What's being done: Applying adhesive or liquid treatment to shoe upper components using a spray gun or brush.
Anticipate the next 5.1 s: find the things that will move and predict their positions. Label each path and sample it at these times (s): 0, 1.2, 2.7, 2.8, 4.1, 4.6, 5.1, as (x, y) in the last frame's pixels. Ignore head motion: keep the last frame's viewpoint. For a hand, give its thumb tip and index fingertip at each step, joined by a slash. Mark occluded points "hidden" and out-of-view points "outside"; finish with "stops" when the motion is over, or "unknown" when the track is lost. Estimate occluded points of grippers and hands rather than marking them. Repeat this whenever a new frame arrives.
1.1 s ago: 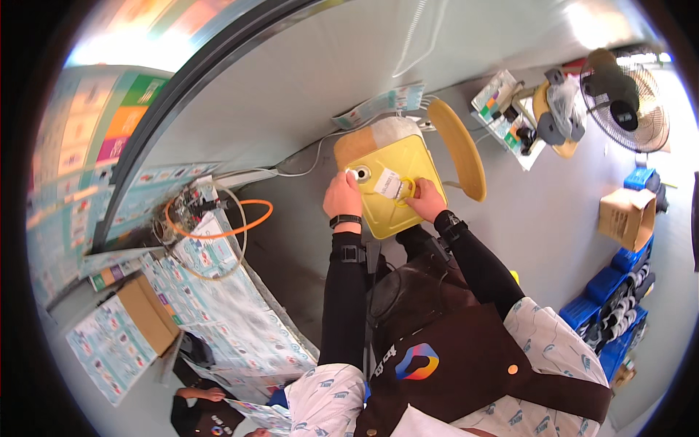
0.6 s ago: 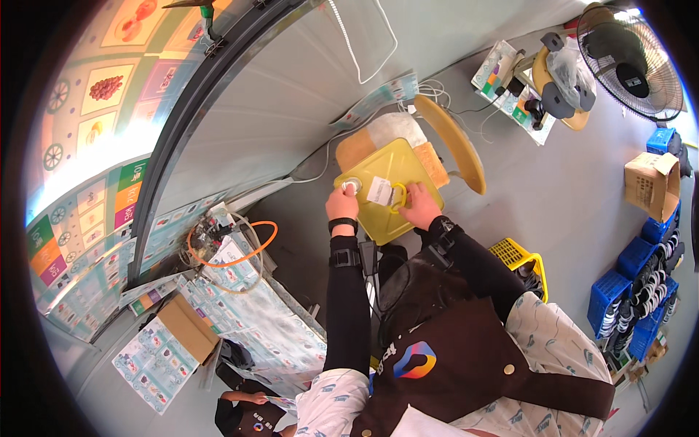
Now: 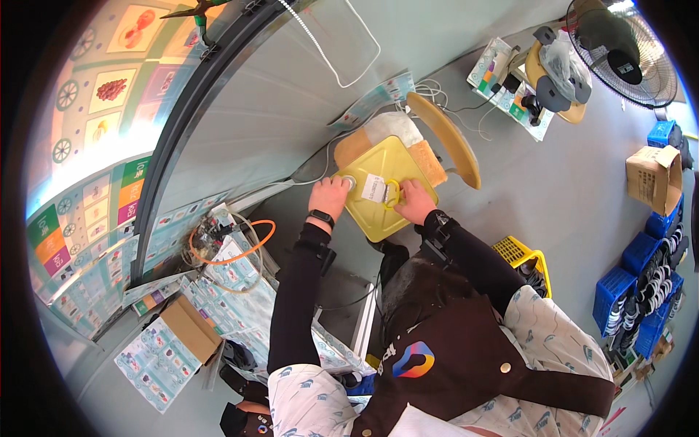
yellow square metal can: (384, 188) (329, 247) hidden hidden hidden hidden hidden
small white can cap: (348, 182) (305, 240) hidden hidden hidden hidden hidden
round metal pot lid with hose: hidden (205, 272) (205, 272) (205, 272) (200, 282) (221, 304) (191, 283)
left hand: (344, 186)/(342, 182) (336, 239)/(338, 251) (271, 272)/(271, 270) (254, 275)/(253, 275) (207, 291)/(209, 290) (230, 303)/(225, 297) (197, 289)/(199, 288)
right hand: (398, 203)/(402, 186) (460, 234)/(458, 230) (445, 225)/(444, 227) (444, 224)/(442, 225) (419, 222)/(421, 222) (406, 212)/(406, 211) (391, 214)/(392, 212)

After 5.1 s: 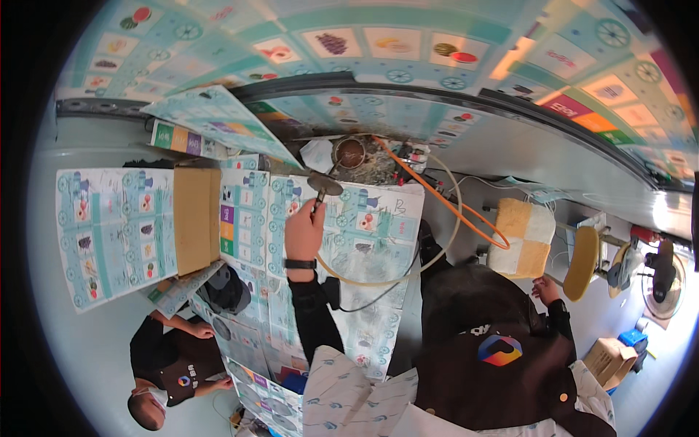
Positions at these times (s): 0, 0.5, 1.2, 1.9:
round metal pot lid with hose: (324, 185) (352, 149) stops
left hand: (327, 200)/(322, 200) (347, 145)/(330, 148) (347, 150)/(325, 151) (355, 149)/(351, 146)
right hand: (537, 284)/(535, 282) (529, 294)/(526, 294) (524, 287)/(522, 286) (531, 280)/(529, 280)

